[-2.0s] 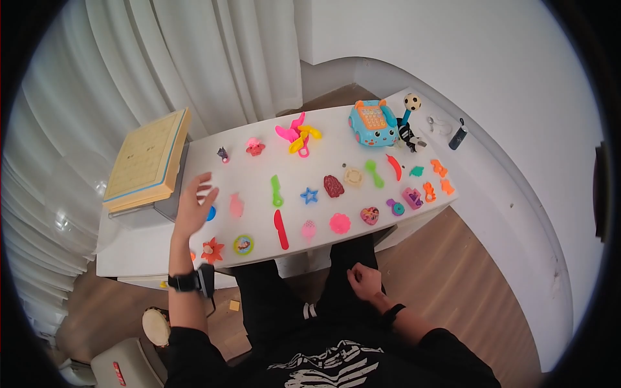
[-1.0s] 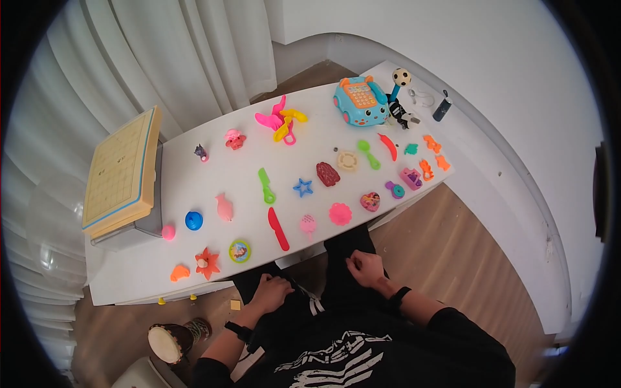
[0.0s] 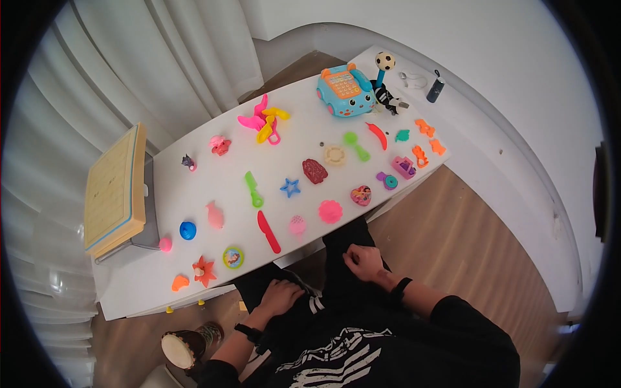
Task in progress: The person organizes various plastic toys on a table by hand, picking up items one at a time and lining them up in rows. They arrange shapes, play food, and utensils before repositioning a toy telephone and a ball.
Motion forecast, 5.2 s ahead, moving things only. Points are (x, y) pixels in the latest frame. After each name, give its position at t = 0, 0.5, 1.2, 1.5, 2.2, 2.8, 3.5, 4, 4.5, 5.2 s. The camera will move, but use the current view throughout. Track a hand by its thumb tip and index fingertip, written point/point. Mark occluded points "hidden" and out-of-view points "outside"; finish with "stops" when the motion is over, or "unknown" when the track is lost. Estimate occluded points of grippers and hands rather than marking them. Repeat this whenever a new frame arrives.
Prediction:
blue toy telephone car: (345, 91) (345, 91) (345, 91) (345, 91) (330, 90) (325, 89) (327, 92) stops
small black and white sneaker: (390, 99) (390, 99) (390, 99) (390, 99) (390, 99) (390, 99) (390, 99) (396, 96) (401, 98) (401, 93)
left hand: (303, 293)/(300, 292) (296, 295)/(301, 292) (271, 285)/(271, 280) stops
right hand: (344, 255)/(351, 257) (344, 257)/(352, 258) (353, 237)/(363, 234) (351, 92)/(371, 72) (327, 102)/(347, 76) (315, 96)/(329, 74) (319, 101)/(331, 75) (386, 109)/(401, 99) (397, 108)/(399, 98) (402, 101)/(402, 89)

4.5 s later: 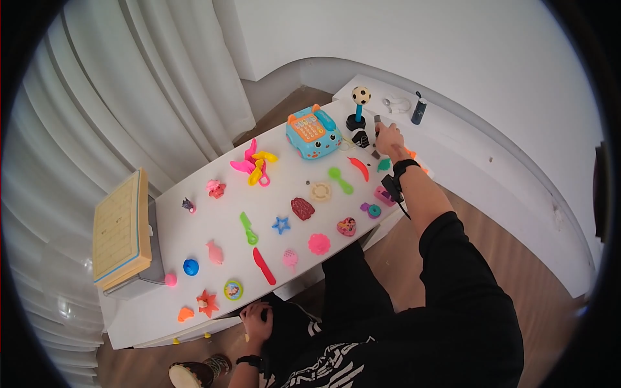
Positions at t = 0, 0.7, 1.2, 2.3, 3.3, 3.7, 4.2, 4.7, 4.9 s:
small black and white sneaker: (378, 129) (377, 125) (377, 132) (369, 125) (308, 109) (310, 108) (310, 112) (310, 98) (308, 106)
small black and white sneaker: (361, 139) (361, 139) (361, 139) (362, 126) (297, 117) stops
right hand: (376, 139)/(377, 129) (379, 131)/(378, 120) (376, 137)/(384, 132) (370, 139)/(373, 137) (311, 127)/(315, 122) (310, 126)/(316, 121) (311, 113)/(316, 95) (313, 104)/(312, 91) (311, 112)/(306, 102)

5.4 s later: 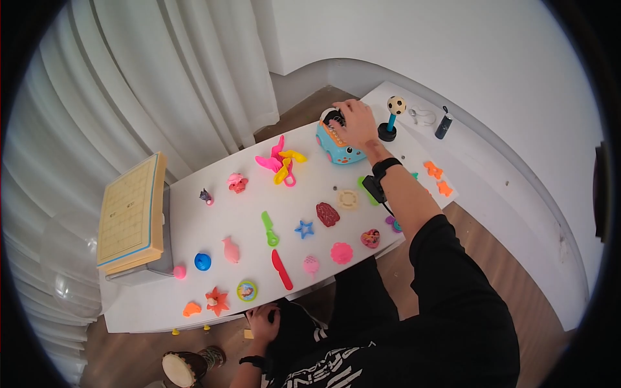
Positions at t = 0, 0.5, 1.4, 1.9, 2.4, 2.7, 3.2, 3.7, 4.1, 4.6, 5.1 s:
small black and white sneaker: (332, 118) (329, 103) (330, 112) (329, 115) (333, 112) stops
right hand: (334, 118)/(336, 101) (327, 108)/(331, 95) (327, 122)/(325, 103) (324, 129)/(331, 105) (339, 149)/(365, 108) (335, 149)/(369, 114) (354, 123)/(361, 108) (359, 126)/(354, 114) (356, 119)/(353, 105) (404, 106)/(415, 97) (358, 127)/(360, 122)

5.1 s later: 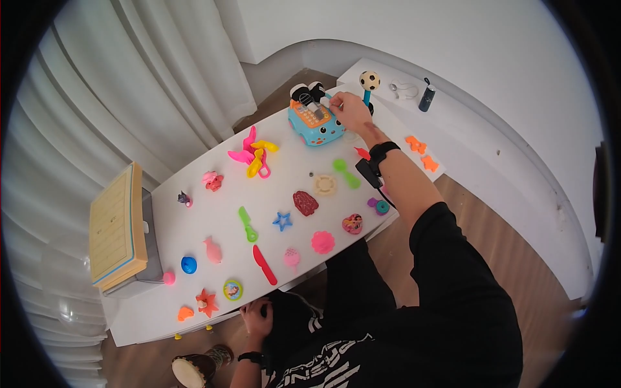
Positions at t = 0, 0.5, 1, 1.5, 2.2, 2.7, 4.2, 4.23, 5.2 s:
small white ring: hidden hidden (351, 134) (351, 134) (351, 134) (350, 135) (306, 287) (310, 282) hidden
left hand: (271, 305)/(270, 302) (270, 305)/(270, 302) (271, 304)/(270, 301) (270, 304)/(270, 301) (271, 304)/(270, 301) (273, 303)/(272, 301) (299, 323)/(292, 322) (299, 323)/(292, 321) (305, 329)/(299, 321)
right hand: (329, 108)/(330, 103) (357, 87)/(367, 78) (363, 89)/(368, 69) (360, 83)/(362, 64) (373, 78)/(375, 57) (351, 137)/(364, 130) (308, 287)/(308, 283) (311, 281)/(311, 278) (333, 291)/(329, 279)

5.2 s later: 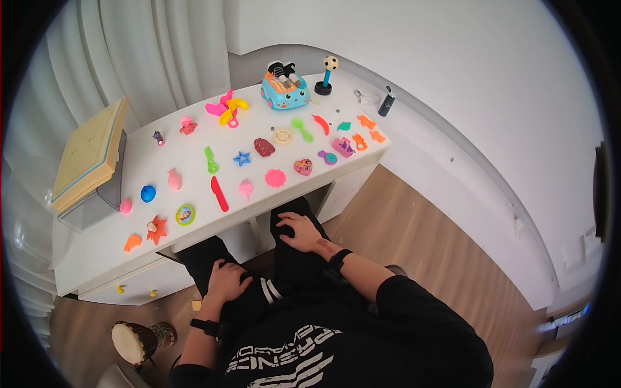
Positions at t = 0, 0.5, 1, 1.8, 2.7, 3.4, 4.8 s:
orange toy starfish: (156, 229) (156, 229) (156, 229) (156, 229) (156, 229) (156, 229) (168, 213)
pink and purple toy carriage: (343, 147) (343, 147) (343, 147) (343, 147) (343, 147) (343, 147) (322, 140)
flat orange animal shape: (376, 136) (376, 136) (376, 136) (376, 136) (376, 136) (364, 132) (340, 123)
left hand: (251, 279)/(245, 272) (245, 274)/(241, 275) (238, 276)/(237, 271) (245, 272)/(243, 266) (154, 251)/(138, 229) (173, 242)/(131, 219) (195, 220)/(150, 195)
right hand: (281, 238)/(278, 225) (286, 219)/(289, 210) (288, 218)/(290, 216) (280, 223)/(284, 219) (342, 170)/(344, 163) (353, 126)/(367, 126) (300, 162)/(330, 123)

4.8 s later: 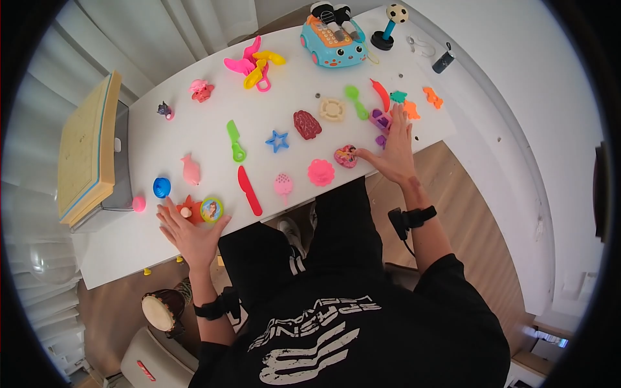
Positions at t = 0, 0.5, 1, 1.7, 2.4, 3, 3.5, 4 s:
orange toy food wedge: hidden (176, 197) (185, 192) (190, 189) (192, 189) hidden hidden hidden
orange toy starfish: (189, 211) (198, 198) (214, 179) (215, 177) (216, 176) (229, 169) stops
round green picture toy: (211, 209) (218, 197) (237, 186) stops
pale pink dotted toy: (283, 184) (283, 184) (283, 184) (271, 185) (270, 185) (270, 181) stops
pink scalloped mold: (321, 173) (321, 172) (288, 164) (272, 164) (272, 165) (268, 161) stops
pink heart-shaped picture box: (346, 155) (335, 153) (307, 156) (290, 158) hidden hidden (297, 155) (297, 155)
teal and purple round toy: (381, 142) hidden hidden hidden hidden hidden (317, 147) (317, 147)
pink and purple toy carriage: (381, 121) (367, 115) (332, 111) (316, 118) stops
blue round top: (162, 187) (162, 187) (162, 187) (162, 186) (184, 172) (210, 158) stops
pink toy fish: (191, 170) (191, 170) (194, 168) (194, 165) (200, 163) (215, 139) stops
blue star toy: (278, 141) (278, 141) (278, 141) (269, 142) (268, 142) (267, 139) stops
dark red toy steak: (307, 124) (307, 124) (299, 126) (285, 125) stops
cream wheel-shaped piece: (332, 110) (332, 110) (314, 105) (299, 103) stops
green toy spoon: (356, 102) (350, 100) (345, 95) stops
flat orange animal shape: (433, 97) (433, 97) (433, 97) (433, 97) (433, 97) (433, 97) (433, 97) (416, 96)
left hand: (222, 217)/(165, 198) (252, 218)/(185, 188) (271, 198)/(205, 166) (180, 182)/(142, 174) (212, 189)/(179, 161) (252, 195)/(212, 150) (250, 188)/(204, 149) (248, 188)/(207, 150)
right hand: (353, 152)/(396, 104) (331, 171)/(373, 112) (284, 175)/(315, 114) (271, 181)/(282, 125) (271, 190)/(274, 134) unknown

